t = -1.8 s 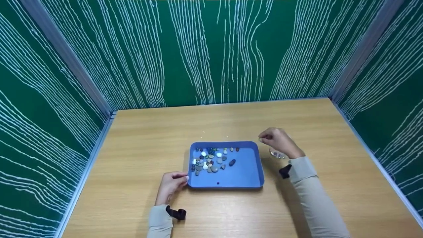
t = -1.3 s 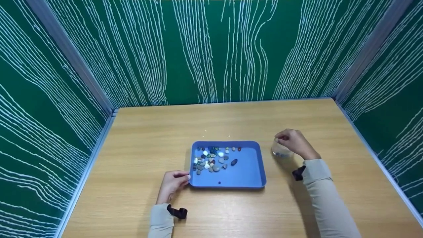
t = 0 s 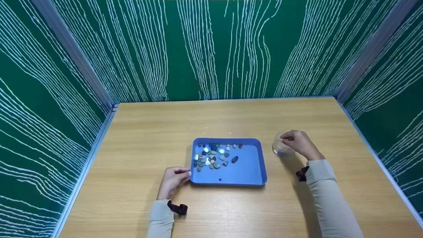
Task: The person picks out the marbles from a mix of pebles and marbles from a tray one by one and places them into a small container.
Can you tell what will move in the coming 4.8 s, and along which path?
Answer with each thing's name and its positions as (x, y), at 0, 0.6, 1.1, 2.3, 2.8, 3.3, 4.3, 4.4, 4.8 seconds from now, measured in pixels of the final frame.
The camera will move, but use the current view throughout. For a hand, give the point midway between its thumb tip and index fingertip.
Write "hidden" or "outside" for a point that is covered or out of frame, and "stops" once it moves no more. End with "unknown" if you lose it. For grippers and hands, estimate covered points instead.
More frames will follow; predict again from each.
right hand: (290, 139) (279, 135) (260, 134) (227, 149) (222, 154) (222, 157) (222, 157) (222, 156) (225, 154)

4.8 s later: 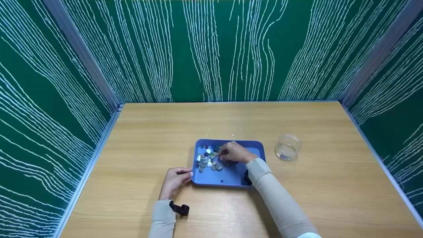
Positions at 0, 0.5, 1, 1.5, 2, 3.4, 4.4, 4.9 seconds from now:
amber glass marble: (219, 157) (225, 152) (232, 150) (243, 146) (255, 145) (284, 144) (288, 145) hidden
right hand: (227, 156) (233, 151) (240, 148) (252, 145) (262, 145) (293, 141) (295, 142) (290, 141)

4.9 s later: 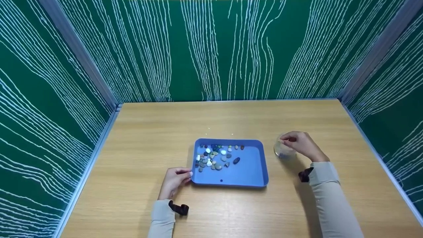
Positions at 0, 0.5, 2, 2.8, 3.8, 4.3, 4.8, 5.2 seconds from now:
green glass marble: (217, 146) (217, 146) (217, 146) (217, 146) (218, 149) (221, 150) (226, 148) (232, 145)
right hand: (289, 140) (282, 138) (237, 141) (227, 146) (226, 151) (228, 151) (233, 148) (241, 145)

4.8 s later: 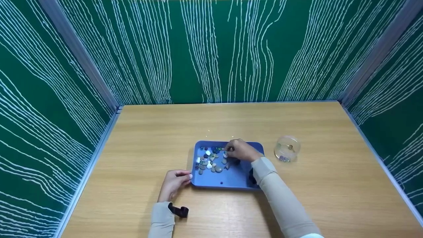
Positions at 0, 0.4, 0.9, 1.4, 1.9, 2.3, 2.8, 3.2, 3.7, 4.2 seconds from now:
green glass marble: (226, 150) (232, 148) (244, 145) (259, 144) (274, 142) (282, 143) (284, 144) (283, 145) hidden hidden
right hand: (233, 151) (241, 148) (252, 145) (267, 142) (282, 141) (290, 142) (293, 143) (293, 144) (288, 143) (280, 139)

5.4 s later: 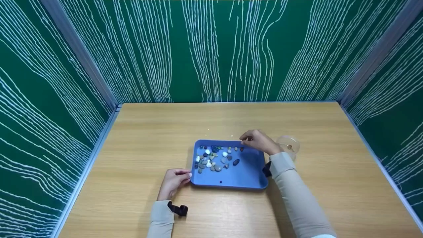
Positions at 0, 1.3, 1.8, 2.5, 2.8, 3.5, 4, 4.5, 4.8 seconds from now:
yellow-green glass marble: (219, 147) (219, 147) (218, 149) (219, 151) (219, 151) (225, 148) (236, 144) (252, 140) (263, 139)
right hand: (249, 140) (227, 146) (227, 149) (227, 152) (227, 152) (233, 147) (244, 143) (260, 139) (270, 138)

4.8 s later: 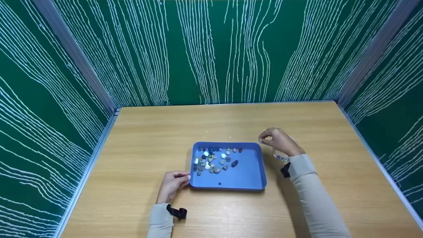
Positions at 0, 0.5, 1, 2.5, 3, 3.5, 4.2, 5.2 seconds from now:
yellow-green glass marble: (260, 140) (275, 140) (283, 141) hidden hidden hidden hidden hidden
right hand: (268, 138) (283, 139) (290, 139) (282, 141) (268, 140) (251, 140) (235, 145) (225, 150)

